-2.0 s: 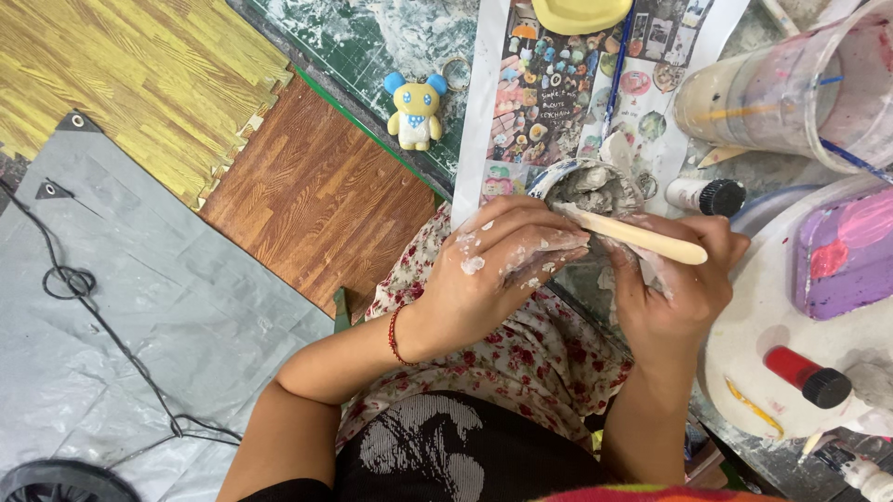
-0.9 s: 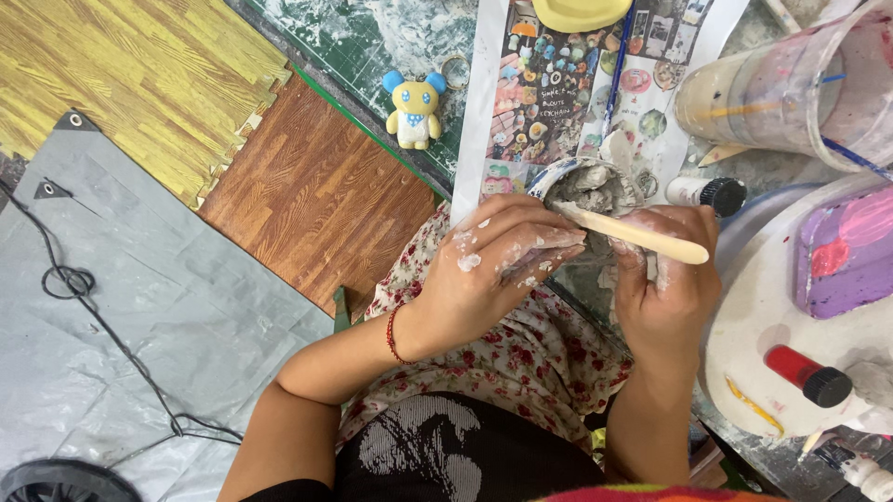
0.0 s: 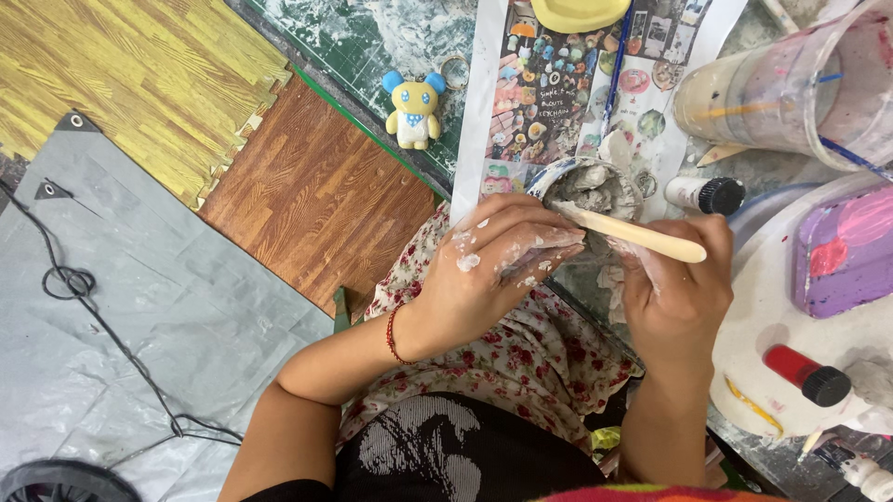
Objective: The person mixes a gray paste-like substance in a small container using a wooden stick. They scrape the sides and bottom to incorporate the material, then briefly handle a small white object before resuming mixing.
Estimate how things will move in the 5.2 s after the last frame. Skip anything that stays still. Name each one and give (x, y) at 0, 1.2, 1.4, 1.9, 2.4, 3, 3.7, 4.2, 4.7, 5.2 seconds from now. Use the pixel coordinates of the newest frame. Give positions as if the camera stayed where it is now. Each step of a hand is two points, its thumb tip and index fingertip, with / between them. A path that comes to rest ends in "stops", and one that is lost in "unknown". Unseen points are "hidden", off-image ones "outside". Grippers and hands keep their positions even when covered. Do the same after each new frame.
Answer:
wooden craft stick: (632, 233) (632, 231) (631, 232) (630, 231) (634, 228) (637, 219) (647, 205) stops
left hand: (562, 263)/(566, 233) (556, 264)/(567, 231) (559, 261)/(565, 230) (561, 261)/(573, 230) (567, 260)/(572, 228) (552, 257)/(574, 222) (558, 251)/(575, 211) (586, 260)/(595, 212) (580, 263)/(590, 229) (575, 257)/(582, 220)
right hand: (620, 240)/(627, 233) (603, 247)/(632, 227) (602, 248)/(641, 228) (605, 239)/(647, 224) (619, 238)/(637, 214) (623, 236)/(633, 227) (609, 225)/(622, 223) (630, 240)/(651, 235) (611, 245)/(634, 234) (604, 242)/(633, 238)

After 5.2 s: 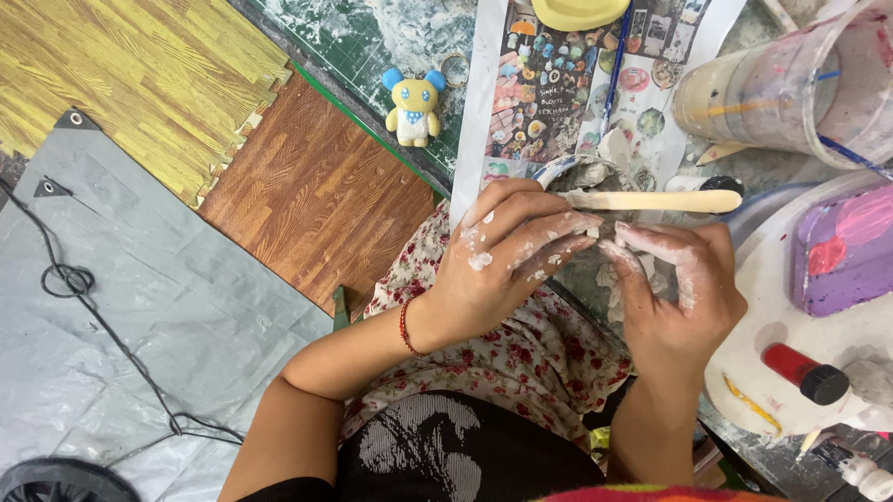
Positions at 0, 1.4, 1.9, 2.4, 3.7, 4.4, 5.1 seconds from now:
left hand: (577, 255)/(585, 217) (512, 187)/(512, 152) (546, 201)/(560, 157) (582, 256)/(618, 234) (575, 242)/(604, 218) (550, 251)/(581, 216) (558, 250)/(583, 221)
right hand: (606, 240)/(635, 236) (613, 242)/(651, 233) (602, 246)/(635, 247) (609, 252)/(632, 245) (622, 228)/(637, 231) (599, 230)/(621, 243) (601, 241)/(616, 223)

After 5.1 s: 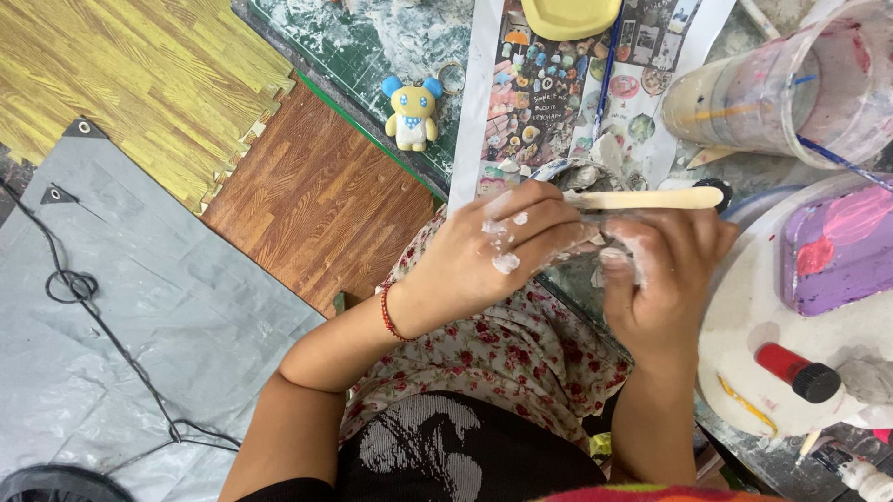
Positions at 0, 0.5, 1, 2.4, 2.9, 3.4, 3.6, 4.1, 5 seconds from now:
left hand: (556, 249)/(579, 220) (573, 261)/(593, 246) (572, 258)/(600, 238) (543, 242)/(582, 206) (549, 243)/(577, 209) (574, 256)/(576, 223) (583, 261)/(585, 229) (585, 239)/(587, 209) (506, 199)/(519, 157)
right hand: (597, 241)/(612, 225) (604, 255)/(620, 258) (611, 243)/(621, 250) (604, 225)/(627, 237) (603, 225)/(626, 236) (593, 243)/(618, 225) (600, 248)/(625, 241) (619, 227)/(635, 229) (599, 222)/(613, 221)

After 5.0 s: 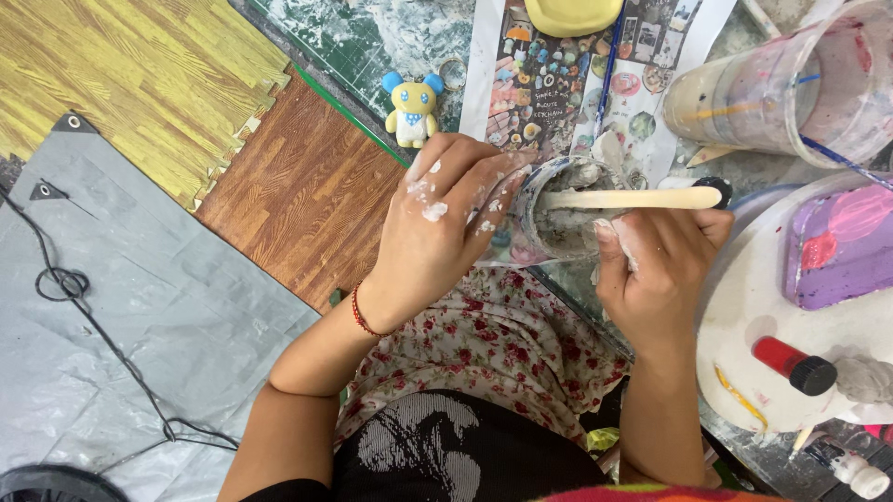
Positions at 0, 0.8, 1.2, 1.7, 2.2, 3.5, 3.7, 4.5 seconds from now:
left hand: (505, 198)/(518, 155) (506, 196)/(513, 154) (509, 190)/(513, 146) (503, 180)/(506, 141) (500, 188)/(516, 153) (571, 261)/(589, 237) (567, 262)/(603, 241) (566, 243)/(597, 217)
right hand: (599, 220)/(613, 219) (583, 230)/(620, 253) (608, 228)/(624, 241) (590, 224)/(623, 249) (604, 225)/(614, 215) (603, 248)/(611, 253) (611, 248)/(616, 252) (611, 230)/(626, 224)

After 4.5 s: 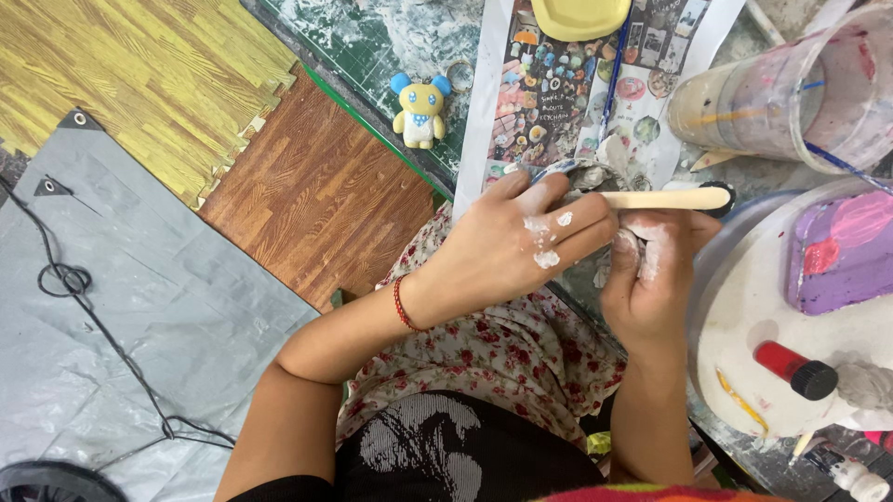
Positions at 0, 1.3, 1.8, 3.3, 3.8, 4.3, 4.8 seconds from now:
left hand: (573, 245)/(605, 218) (577, 249)/(592, 230) (580, 245)/(590, 228) (558, 232)/(566, 212) (559, 234)/(566, 210) (568, 228)/(574, 203) (579, 233)/(573, 211)
right hand: (618, 232)/(632, 228) (615, 224)/(638, 229) (625, 227)/(640, 250) (604, 225)/(642, 237) (629, 220)/(641, 227) (617, 217)/(627, 220) (617, 222)/(634, 221)

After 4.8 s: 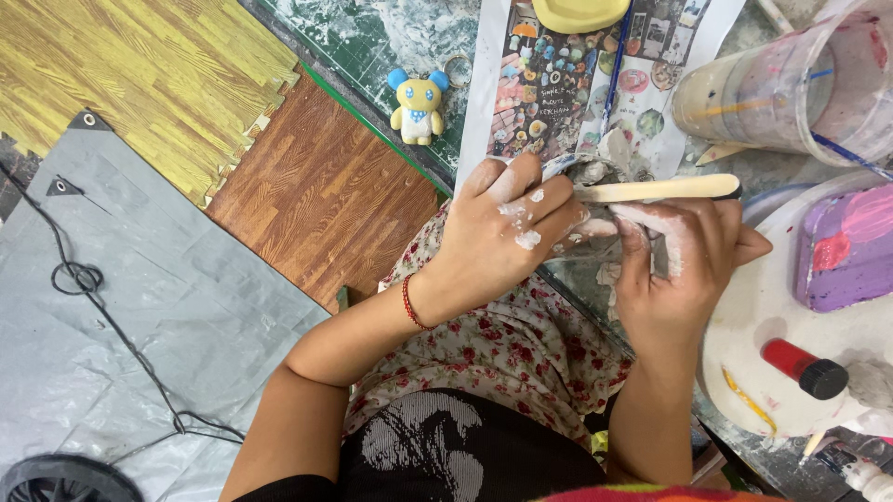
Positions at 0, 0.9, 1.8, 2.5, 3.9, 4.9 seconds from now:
left hand: (578, 230)/(572, 208) (506, 187)/(528, 139) (582, 251)/(599, 166) (587, 258)/(595, 224) (562, 226)/(591, 189) (560, 223)/(583, 187)
right hand: (618, 218)/(635, 217) (618, 221)/(631, 215) (600, 236)/(622, 229) (622, 242)/(641, 241) (604, 205)/(621, 212) (586, 221)/(619, 222)

